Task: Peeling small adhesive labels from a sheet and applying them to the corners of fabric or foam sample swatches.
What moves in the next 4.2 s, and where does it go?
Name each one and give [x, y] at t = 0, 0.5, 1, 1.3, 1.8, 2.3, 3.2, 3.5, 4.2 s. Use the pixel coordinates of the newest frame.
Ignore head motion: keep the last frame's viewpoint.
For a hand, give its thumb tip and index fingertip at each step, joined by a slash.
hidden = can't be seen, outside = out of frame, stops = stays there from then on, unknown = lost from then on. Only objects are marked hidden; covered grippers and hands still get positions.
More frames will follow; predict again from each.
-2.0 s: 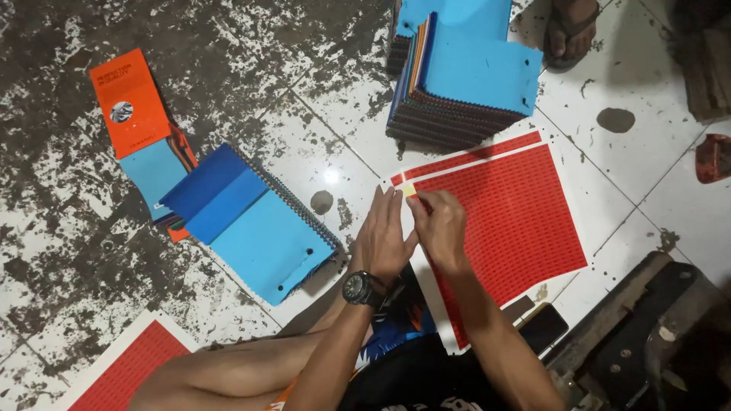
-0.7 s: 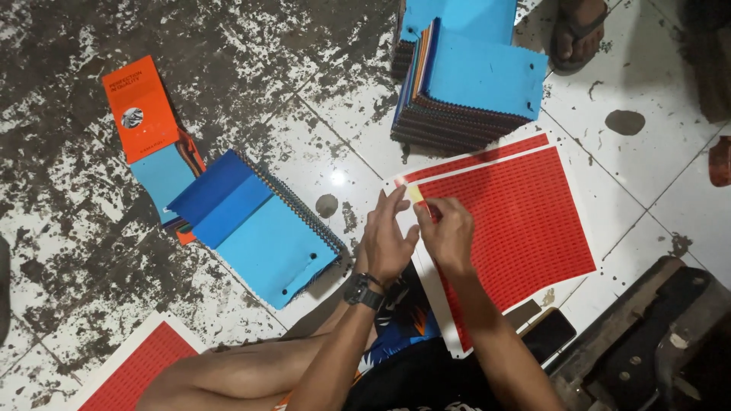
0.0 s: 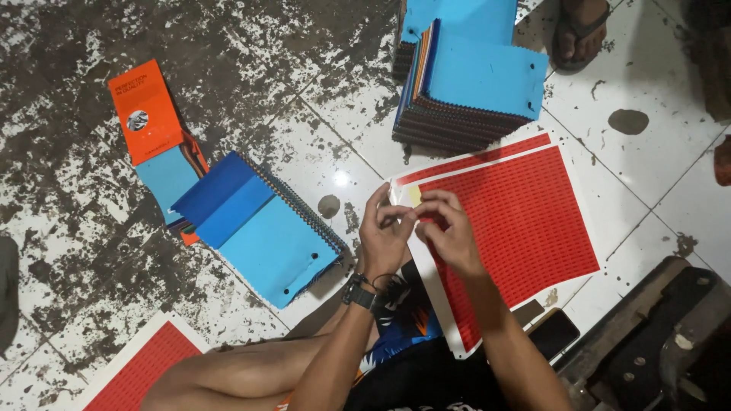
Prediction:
left hand: [416, 216]/[386, 184] [419, 234]/[389, 183] [414, 218]/[366, 182] [408, 216]/[360, 183] [399, 210]/[349, 182] [403, 211]/[349, 178] [413, 218]/[370, 173] [422, 235]/[389, 177] [417, 232]/[390, 181]
right hand: [419, 227]/[414, 213] [418, 212]/[427, 208] [415, 218]/[416, 212] [416, 226]/[418, 211] [418, 216]/[422, 204] [422, 215]/[419, 213] [443, 215]/[440, 205] [419, 221]/[433, 209] [416, 220]/[427, 216]

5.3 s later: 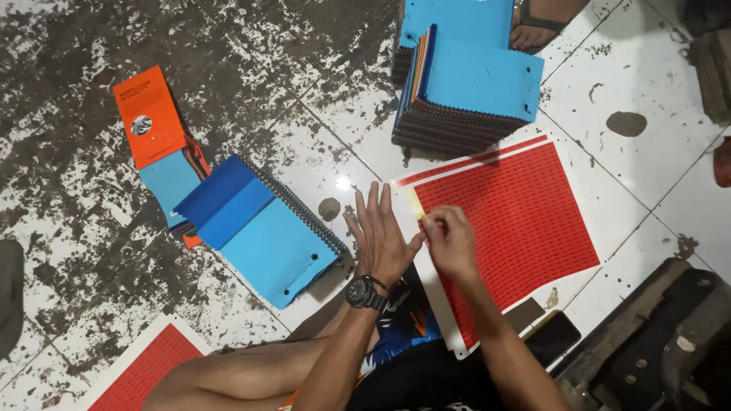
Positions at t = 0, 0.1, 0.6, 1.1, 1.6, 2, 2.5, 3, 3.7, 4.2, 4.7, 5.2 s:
small red adhesive label: hidden hidden hidden hidden hidden hidden [192, 217] [177, 218] [153, 208] [175, 223] [186, 217] [195, 205]
left hand: [420, 237]/[386, 185] [424, 235]/[383, 183] [391, 225]/[363, 167] [385, 229]/[364, 188] [168, 277]/[164, 233] [141, 231]/[164, 221] [125, 229]/[172, 220] [128, 224]/[176, 211] [154, 215]/[164, 209] [183, 234]/[185, 233] [184, 221]/[188, 225] [181, 218]/[183, 224]
right hand: [425, 220]/[428, 219] [436, 217]/[436, 216] [407, 239]/[418, 231] [389, 237]/[406, 222] [239, 187]/[226, 175] [216, 183]/[207, 178] [202, 209]/[197, 201] [199, 212]/[204, 203] [171, 216]/[155, 205] [186, 215]/[184, 211] [192, 217]/[198, 211] [207, 198]/[212, 193]

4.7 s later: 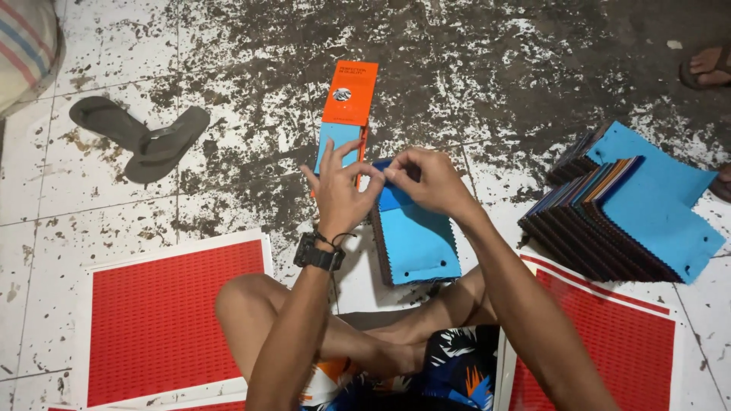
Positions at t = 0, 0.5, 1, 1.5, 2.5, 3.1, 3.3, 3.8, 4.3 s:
small red adhesive label: hidden hidden hidden hidden [363, 162] [376, 175] [375, 162] stops
left hand: [384, 175]/[380, 180] [376, 172]/[374, 177] [374, 172]/[364, 165] [362, 163]/[372, 155] [346, 166]/[351, 138] [364, 166]/[366, 145] [371, 161]/[368, 144] [369, 152]/[368, 143] [360, 152]/[367, 142]
right hand: [388, 176]/[392, 175] [391, 171]/[394, 170] [392, 169]/[390, 156] [393, 167]/[399, 164] [407, 202]/[403, 196] [388, 178]/[386, 165] [381, 166]/[382, 157] [390, 160]/[389, 157] [389, 165]/[390, 164]

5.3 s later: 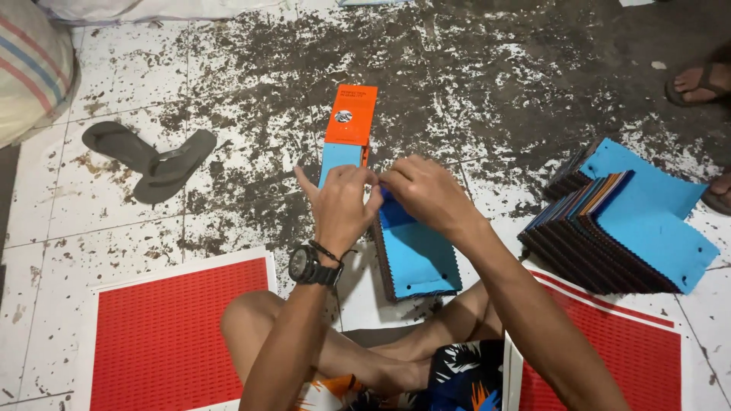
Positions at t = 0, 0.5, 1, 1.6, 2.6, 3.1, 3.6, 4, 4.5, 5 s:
small red adhesive label: hidden hidden hidden hidden hidden hidden hidden [362, 174] [365, 193] [383, 191]
left hand: [375, 186]/[375, 184] [374, 187]/[373, 181] [377, 194]/[374, 195] [374, 191]/[374, 193] [375, 188]/[366, 192] [362, 181]/[364, 170] [360, 193]/[381, 187] [350, 175]/[353, 155] [356, 168]/[367, 157] [364, 170]/[369, 159]
right hand: [384, 183]/[388, 181] [398, 185]/[397, 185] [395, 190]/[393, 187] [393, 189]/[394, 189] [392, 185]/[393, 179] [392, 183]/[393, 180] [395, 195]/[397, 191] [401, 225]/[398, 221] [386, 202]/[375, 200] [390, 192]/[390, 191]

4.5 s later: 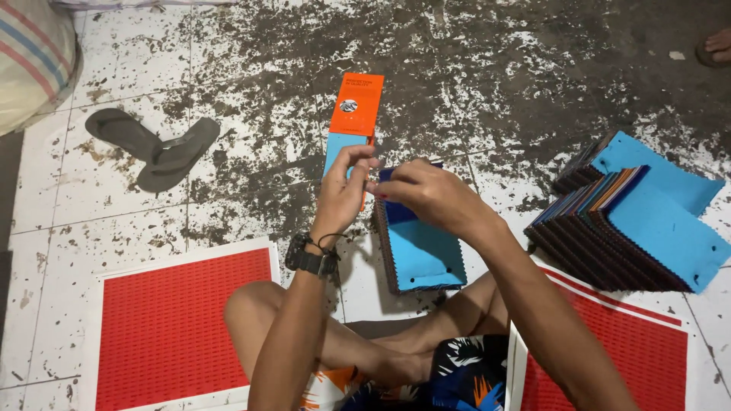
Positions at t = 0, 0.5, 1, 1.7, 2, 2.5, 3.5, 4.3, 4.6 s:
small red adhesive label: [371, 186] [389, 184] [394, 172] [392, 185] [391, 180] [390, 179] [389, 176] hidden hidden
left hand: [362, 161]/[373, 149] [370, 163]/[375, 152] [396, 178]/[393, 176] [384, 189]/[386, 184] [384, 186]/[384, 184] [389, 181]/[382, 182] [374, 176]/[375, 168] [377, 162]/[385, 160] [370, 156]/[382, 148]
right hand: [392, 196]/[381, 194] [396, 186]/[396, 185] [402, 169]/[401, 171] [403, 191]/[401, 189] [401, 186]/[402, 187] [393, 181]/[399, 182] [398, 173]/[401, 171] [401, 200]/[407, 197] [406, 218]/[407, 215]

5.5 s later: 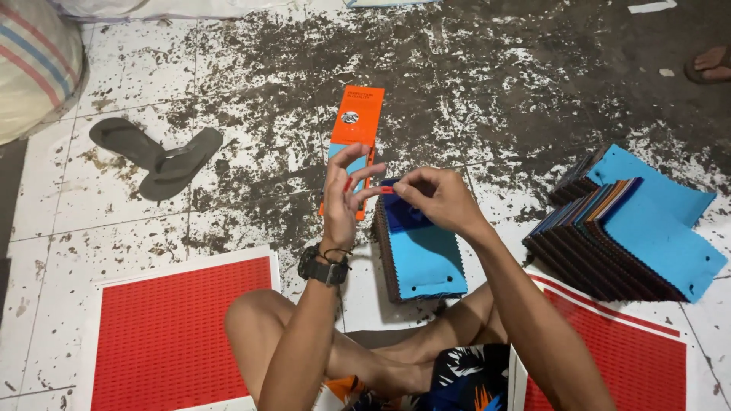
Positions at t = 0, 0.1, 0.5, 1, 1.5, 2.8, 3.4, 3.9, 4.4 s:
small red adhesive label: [386, 190] [387, 190] [395, 177] [389, 181] hidden [388, 188] stops
left hand: [342, 169]/[360, 146] [344, 169]/[363, 146] [392, 187]/[388, 176] [386, 183]/[384, 183] [391, 192]/[387, 193] [383, 196]/[383, 197] [378, 189]/[376, 177] [388, 189]/[382, 181] [370, 173]/[375, 172]
right hand: [399, 192]/[399, 192] [398, 192]/[399, 193] [404, 176]/[404, 179] [404, 179]/[399, 173] [403, 195]/[407, 191] [401, 192]/[404, 191] [400, 189]/[403, 190] [400, 186]/[401, 180] [395, 184]/[403, 186]

